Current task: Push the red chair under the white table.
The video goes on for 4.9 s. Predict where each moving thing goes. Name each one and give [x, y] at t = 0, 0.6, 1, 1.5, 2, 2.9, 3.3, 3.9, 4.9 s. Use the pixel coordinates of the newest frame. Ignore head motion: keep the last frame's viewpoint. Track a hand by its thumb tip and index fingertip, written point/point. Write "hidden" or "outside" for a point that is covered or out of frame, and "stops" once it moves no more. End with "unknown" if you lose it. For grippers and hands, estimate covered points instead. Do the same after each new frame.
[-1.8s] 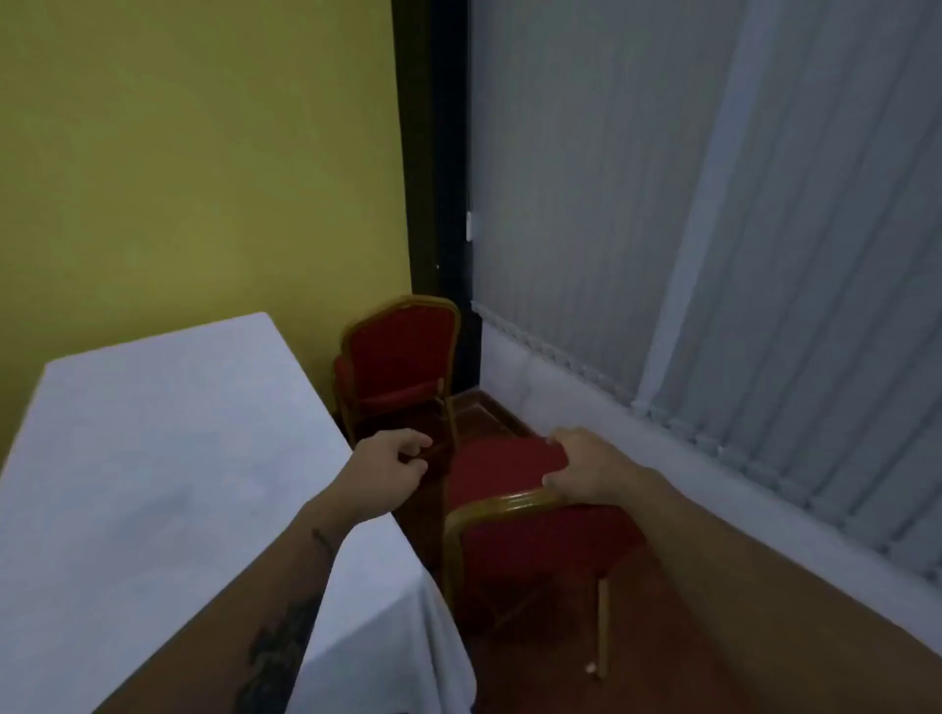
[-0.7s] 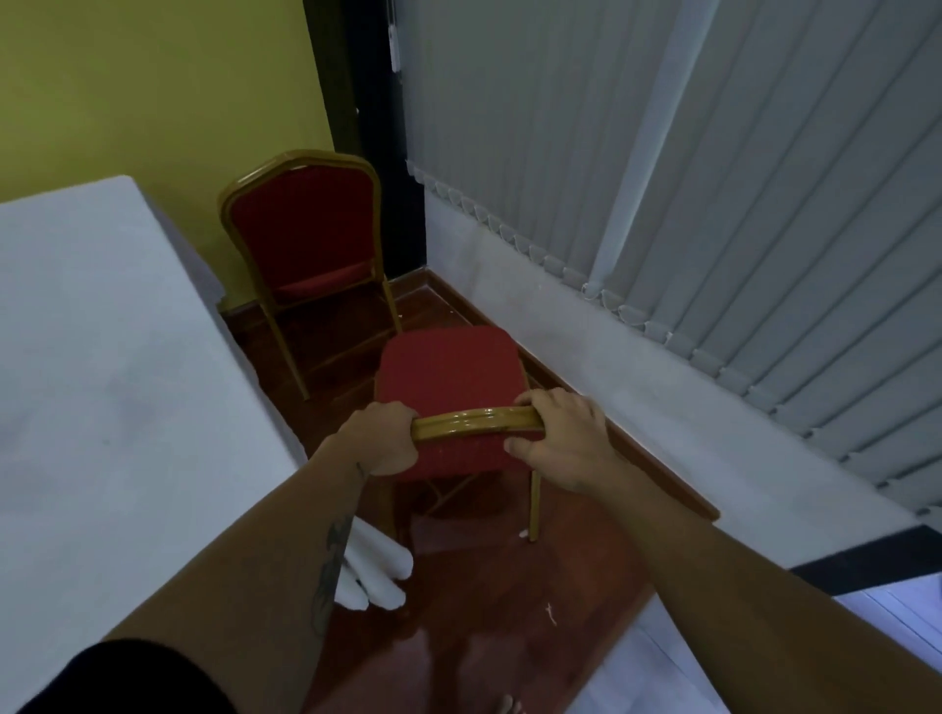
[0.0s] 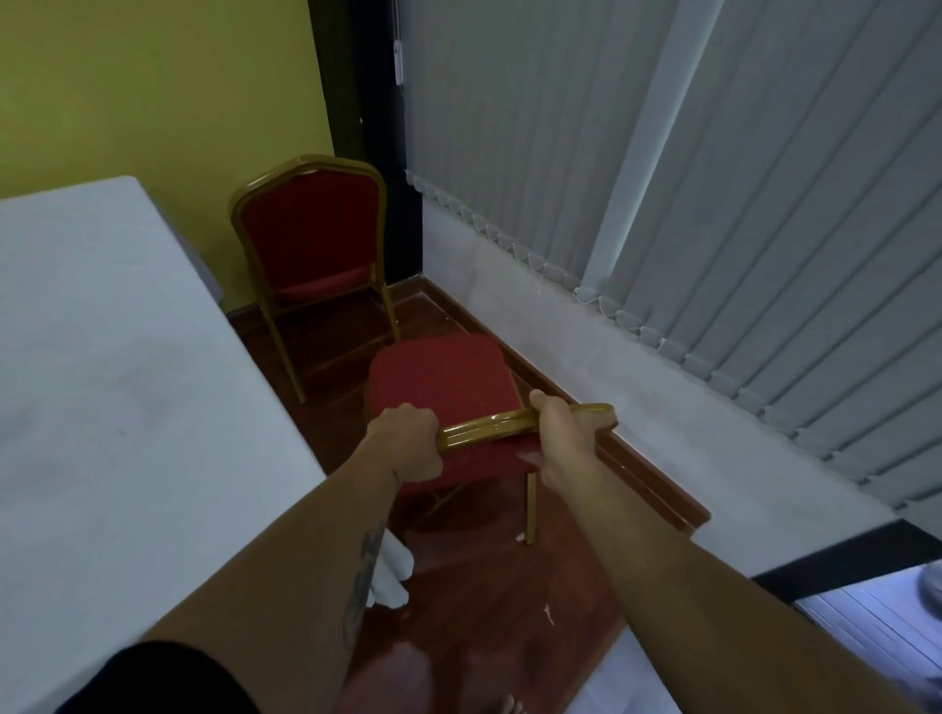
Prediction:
red chair with gold frame: [459, 427] [463, 403] [457, 374] [415, 354] [414, 347] [406, 360] [382, 342] [349, 326] [305, 298]
left hand: [431, 456]/[431, 446] [476, 443]/[470, 432] [501, 399]/[490, 395] [475, 363]/[463, 361] [462, 368]/[452, 364] [502, 317]/[481, 324] [472, 296]/[453, 299] [426, 286]/[403, 297] [346, 170]/[342, 180]
right hand: [528, 399]/[546, 410] [555, 376]/[554, 377] [535, 327]/[534, 329] [485, 290]/[490, 298] [479, 295]/[490, 283] [457, 262]/[443, 262] [424, 248]/[411, 255] [370, 241]/[358, 237] [366, 158]/[346, 158]

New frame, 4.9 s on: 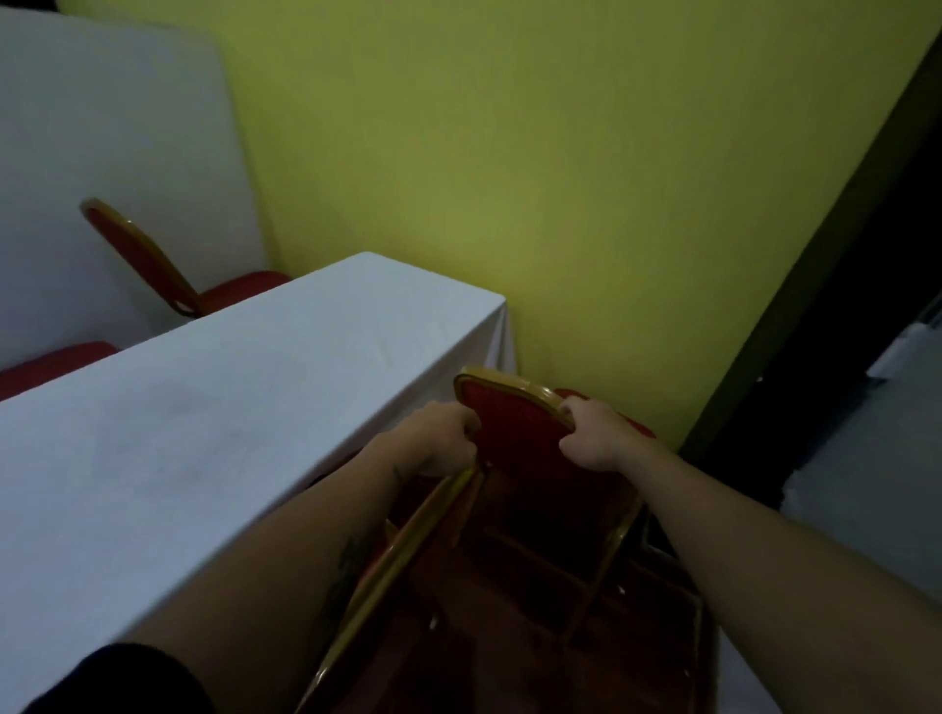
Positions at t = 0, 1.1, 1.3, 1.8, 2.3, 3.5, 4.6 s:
red chair with gold frame: [545, 456] [559, 457] [550, 456] [537, 454] [529, 450] [521, 454] [468, 427]
left hand: [474, 446]/[477, 448] [520, 402]/[522, 406] [519, 412]/[521, 414] [556, 440]/[557, 434] [517, 447]/[517, 442] [614, 467]/[603, 463] [537, 417]/[526, 406]
right hand: [565, 445]/[559, 421] [584, 453]/[567, 438] [595, 457]/[567, 446] [660, 446]/[645, 440] [614, 417]/[611, 417] [656, 391]/[652, 395] [561, 345]/[556, 354]

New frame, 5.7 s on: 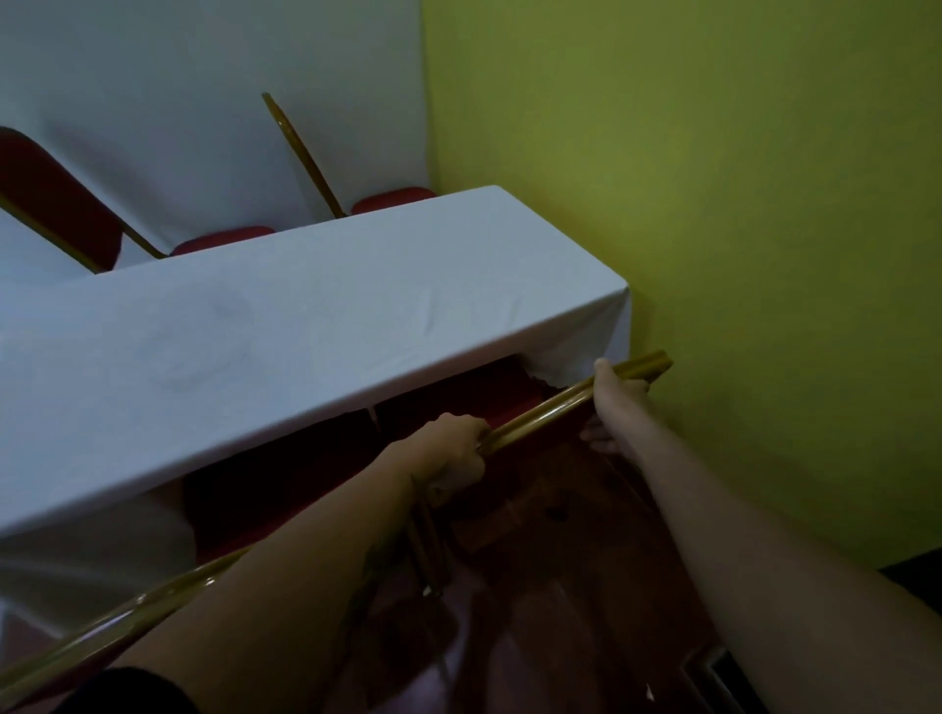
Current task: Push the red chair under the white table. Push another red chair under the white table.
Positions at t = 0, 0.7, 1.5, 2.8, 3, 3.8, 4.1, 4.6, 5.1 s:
red chair with gold frame: [250, 518] [184, 521] [167, 515] hidden hidden hidden hidden hidden hidden
red chair with gold frame: [493, 415] [472, 395] stops
red chair with white-wrapped legs: [132, 238] [132, 238] [132, 238] [132, 238] [132, 238] [132, 238] outside outside outside
left hand: [480, 460]/[492, 441] [226, 598]/[254, 568] [174, 573]/[235, 519] outside outside outside outside outside outside
right hand: [597, 362]/[608, 391] [353, 502]/[348, 520] [302, 492]/[352, 475] outside outside outside outside outside outside/[2, 172]

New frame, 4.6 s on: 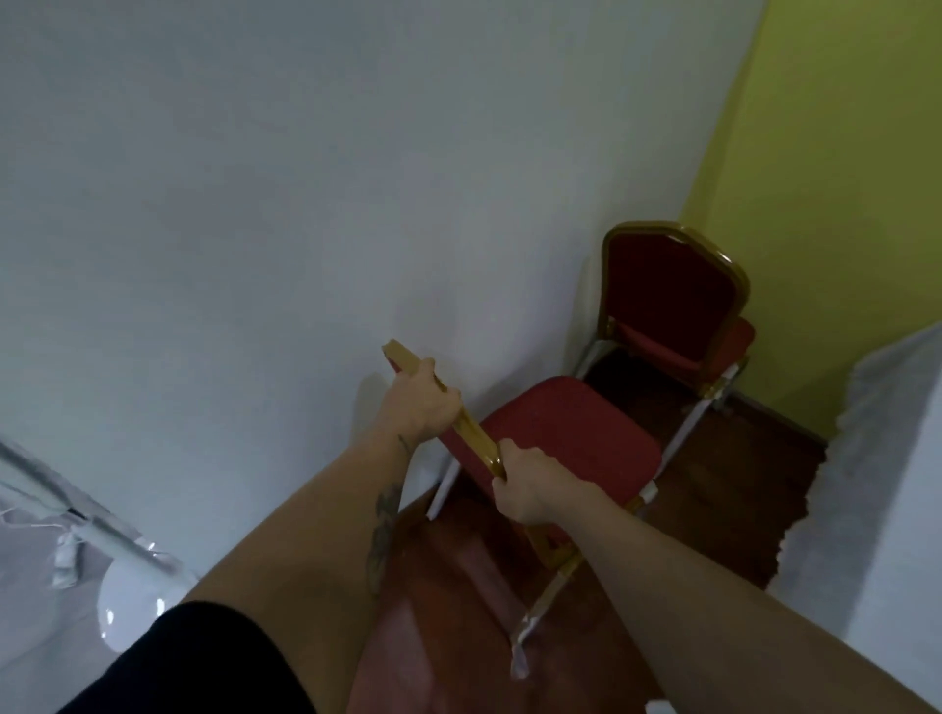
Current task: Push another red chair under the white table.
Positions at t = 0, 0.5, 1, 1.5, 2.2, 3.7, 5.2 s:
red chair with white-wrapped legs: [537, 459] [525, 448] [558, 467] [616, 497] [626, 493] [672, 524] [709, 525]
left hand: [453, 390]/[432, 369] [463, 376]/[442, 394] [498, 395]/[474, 405] [545, 404]/[544, 372] [562, 385]/[527, 356] [627, 333]/[625, 297] [700, 291]/[697, 298]
right hand: [500, 482]/[500, 469] [485, 466]/[483, 449] [522, 490]/[515, 479] [549, 508]/[564, 490] [568, 487]/[582, 490] [569, 391]/[594, 404] [709, 331]/[733, 340]

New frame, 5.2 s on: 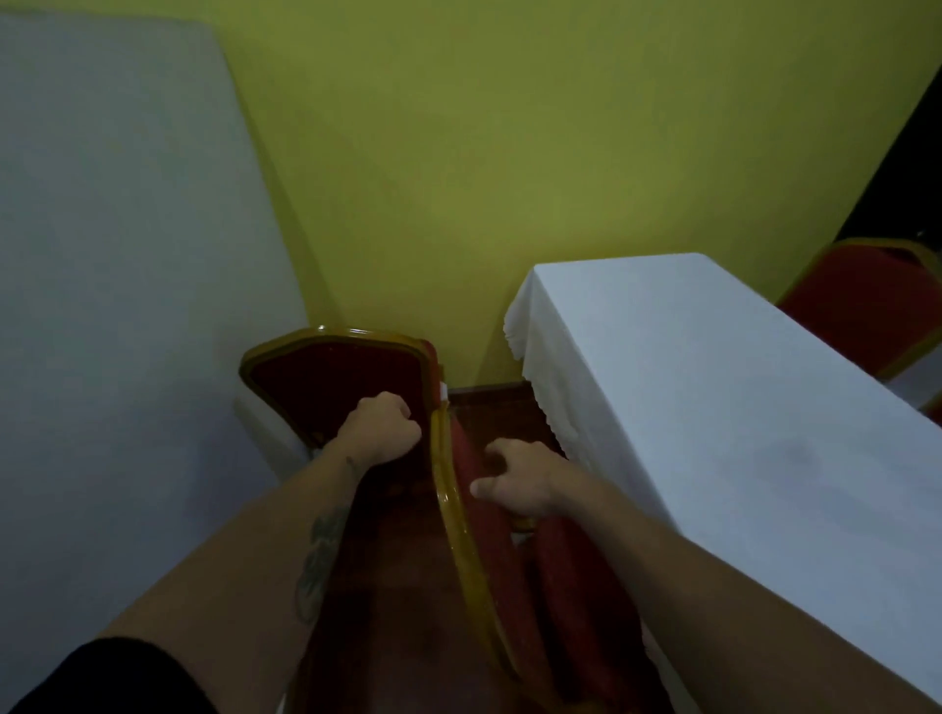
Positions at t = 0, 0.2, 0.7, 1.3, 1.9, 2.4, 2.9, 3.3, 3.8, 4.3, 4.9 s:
red chair with white-wrapped legs: [361, 405] [361, 405] [374, 391] [376, 392] [410, 398] [445, 400] [449, 403] [471, 412] [482, 411] [481, 416] [507, 403]
left hand: [414, 426]/[414, 431] [372, 397]/[376, 383] [322, 344]/[329, 326] [315, 347]/[330, 350] [318, 352]/[347, 352] [325, 318]/[329, 326] [355, 326]/[323, 320] [364, 315]/[358, 309] [390, 302]/[388, 293] [384, 297]/[385, 288] [432, 297]/[420, 289]
right hand: [467, 486]/[481, 455] [452, 428]/[460, 407] [392, 353]/[402, 336] [381, 347]/[384, 335] [381, 370]/[385, 349] [367, 363]/[385, 350] [366, 376]/[381, 362] [357, 362]/[376, 345] [378, 344]/[401, 326] [365, 347]/[389, 331] [419, 350]/[437, 334]

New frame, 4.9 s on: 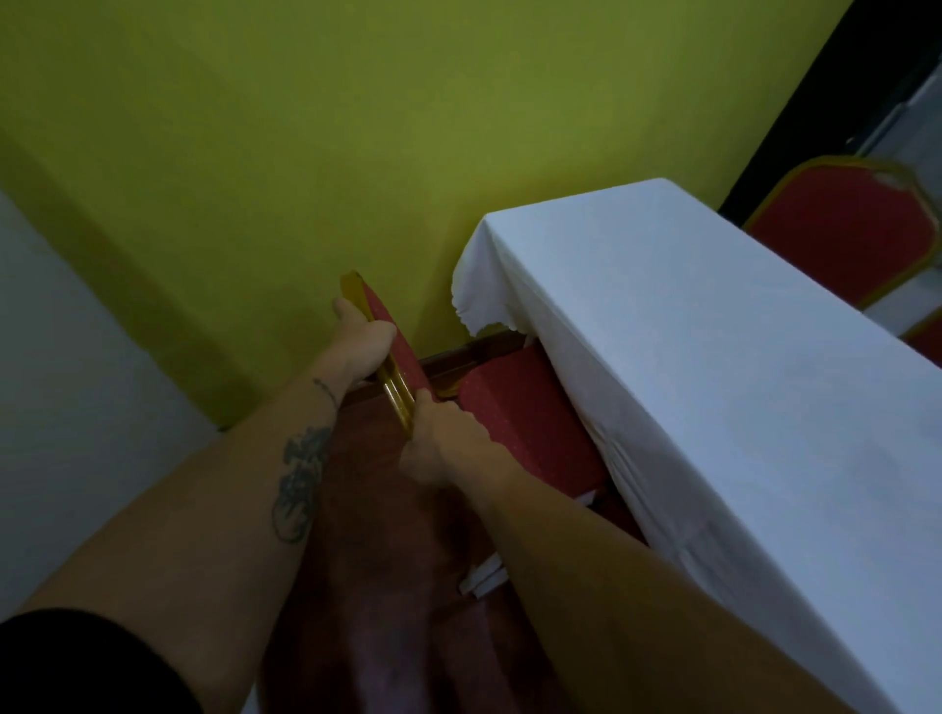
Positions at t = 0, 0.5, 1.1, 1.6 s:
red chair with white-wrapped legs: [478, 412] [482, 449] [506, 444] [516, 454]
left hand: [388, 331]/[356, 312] [445, 429]/[422, 420] [454, 415]/[448, 422] [497, 479]/[491, 502]
right hand: [406, 452]/[418, 403] [481, 564]/[499, 523] [500, 529]/[513, 509] [573, 489]/[592, 465]

